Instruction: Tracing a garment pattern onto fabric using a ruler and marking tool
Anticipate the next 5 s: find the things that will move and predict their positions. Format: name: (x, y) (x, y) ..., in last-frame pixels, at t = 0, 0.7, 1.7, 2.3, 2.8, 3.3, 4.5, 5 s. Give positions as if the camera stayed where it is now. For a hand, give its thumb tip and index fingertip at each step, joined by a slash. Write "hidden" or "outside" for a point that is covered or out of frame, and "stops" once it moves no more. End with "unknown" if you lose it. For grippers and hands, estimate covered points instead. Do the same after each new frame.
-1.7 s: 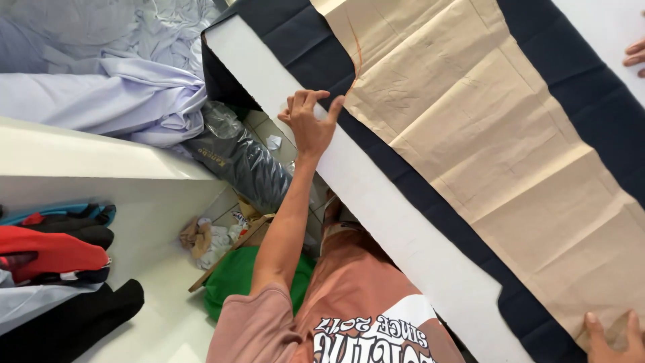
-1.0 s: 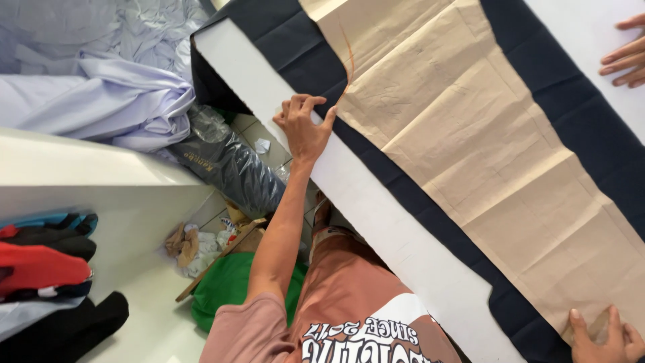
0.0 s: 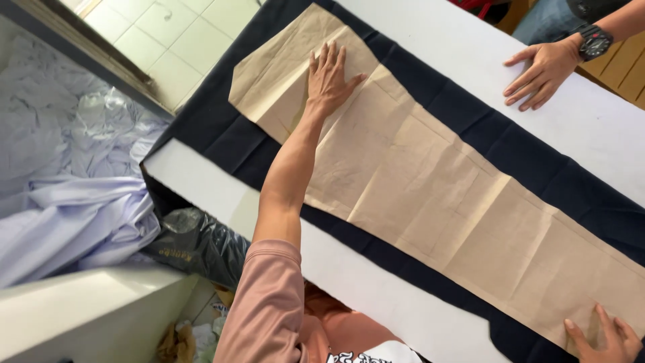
tan paper trouser pattern: (418, 173) (419, 183) (429, 176) (418, 185) (417, 183) (417, 182) (412, 187) (419, 185)
left hand: (367, 74)/(344, 44) (368, 73)/(351, 41) (376, 70)/(354, 40) (365, 71)/(344, 39) (365, 65)/(342, 35) (356, 60)/(337, 27) (340, 60)/(317, 35) unknown
right hand: (569, 317)/(602, 306) (569, 318)/(597, 302) (590, 307)/(622, 295) (583, 311)/(594, 308) (584, 309)/(604, 307) (586, 312)/(617, 298) unknown

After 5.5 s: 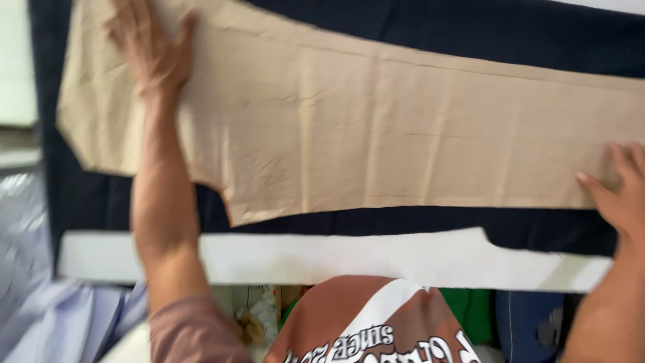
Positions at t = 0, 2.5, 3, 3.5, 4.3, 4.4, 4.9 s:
tan paper trouser pattern: (363, 126) (354, 118) (363, 110) (363, 119) (372, 117) (367, 115) (365, 114)
left hand: (190, 15)/outside (232, 228)/(221, 228) (227, 93)/(184, 59) (217, 92)/(169, 64) (241, 96)/(183, 67) (239, 95)/(182, 66) (208, 103)/(170, 73)

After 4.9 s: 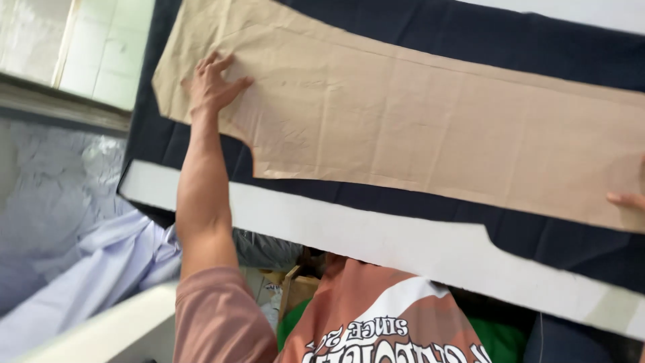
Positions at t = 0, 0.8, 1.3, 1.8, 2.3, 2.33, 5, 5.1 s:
small dark metal ring weight: outside outside outside outside outside outside (571, 158) (571, 158)
dark ball bearing weight: hidden hidden hidden outside outside outside outside (606, 136)
left hand: (251, 83)/(231, 59) (291, 79)/(277, 46) (520, 164)/(539, 133) (520, 163)/(544, 135) (520, 164)/(544, 134) (519, 164)/(544, 134) (307, 79)/(278, 61) (285, 77)/(260, 61)
right hand: (584, 169)/(611, 126) (602, 194)/(636, 151) (603, 193)/(641, 154) outside outside outside outside (567, 147)/(604, 113)

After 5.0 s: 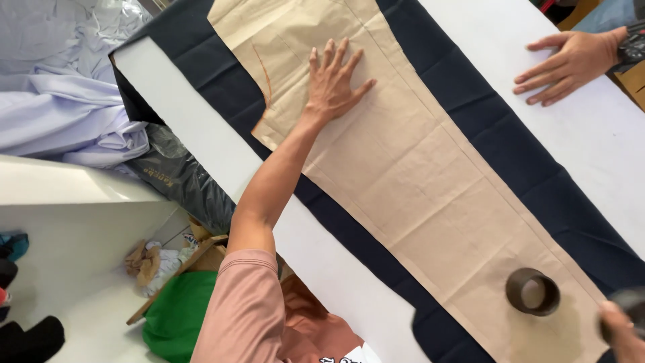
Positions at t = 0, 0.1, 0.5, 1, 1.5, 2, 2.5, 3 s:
dark ball bearing weight: (625, 315) (567, 291) (417, 184) (350, 90) (342, 60) stops
left hand: (377, 80)/(362, 48) (359, 65)/(347, 35) (313, 19)/outside (295, 5)/outside outside (162, 104)/(167, 105) (297, 341)/(310, 335) (280, 297)/(284, 285)
right hand: (605, 299)/(613, 299) (535, 281)/(578, 272) (392, 186)/(435, 165) (326, 98)/(361, 65) (304, 60)/(343, 39) (324, 229)/(326, 220) (319, 327)/(320, 318) (304, 350)/(303, 341)

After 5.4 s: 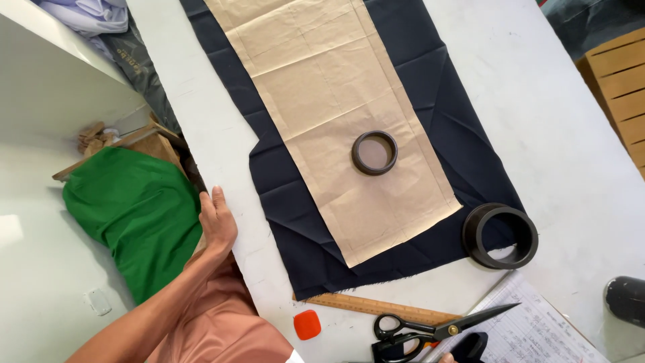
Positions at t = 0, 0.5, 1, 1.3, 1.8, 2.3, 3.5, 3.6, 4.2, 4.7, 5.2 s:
red tailor's chalk: (306, 325) (306, 325) (306, 325) (306, 325) (309, 329) hidden (291, 213) (257, 178) (116, 73) hidden hidden
wooden ruler: (383, 309) (383, 309) (383, 309) (383, 309) (383, 309) (383, 309) (302, 180) (261, 136) outside outside outside
left hand: (215, 187)/(215, 193) (216, 190)/(219, 204) (224, 197)/(212, 197) (221, 206)/(222, 200) (205, 235)/(202, 234) (151, 144)/(156, 149) (195, 175)/(206, 174) (193, 176)/(200, 173) (119, 55)/(117, 68) (124, 117)/(130, 129) (134, 145)/(126, 158)

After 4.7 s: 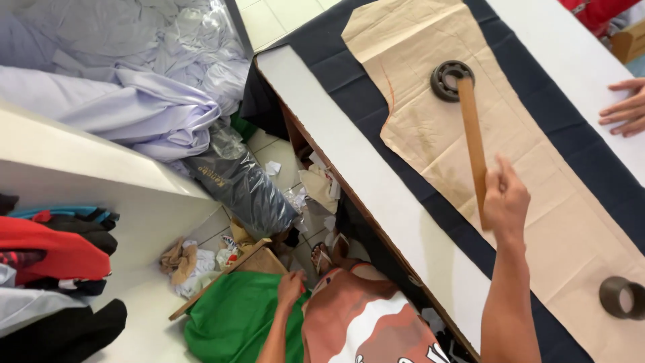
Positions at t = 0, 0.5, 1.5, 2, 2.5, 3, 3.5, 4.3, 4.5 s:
red tailor's chalk: hidden hidden hidden hidden hidden hidden hidden (247, 63) (266, 39)
wooden ruler: (476, 153) (433, 125) (380, 34) (396, 22) (407, 51) (403, 36) (394, 5) outside outside
left hand: (301, 271)/(307, 280) (303, 290)/(299, 305) (280, 203)/(279, 213) (263, 187)/(267, 202) (262, 226)/(268, 234) (262, 226)/(264, 239) (237, 160)/(229, 165) (250, 40)/(251, 50) (270, 16)/(269, 24)
right hand: (495, 169)/(497, 155) (442, 151)/(427, 130) (387, 60)/(377, 35) (388, 38)/(404, 21) (390, 71)/(410, 52) (386, 49)/(409, 36) (376, 29)/(402, 16) (378, 13)/outside (378, 10)/outside

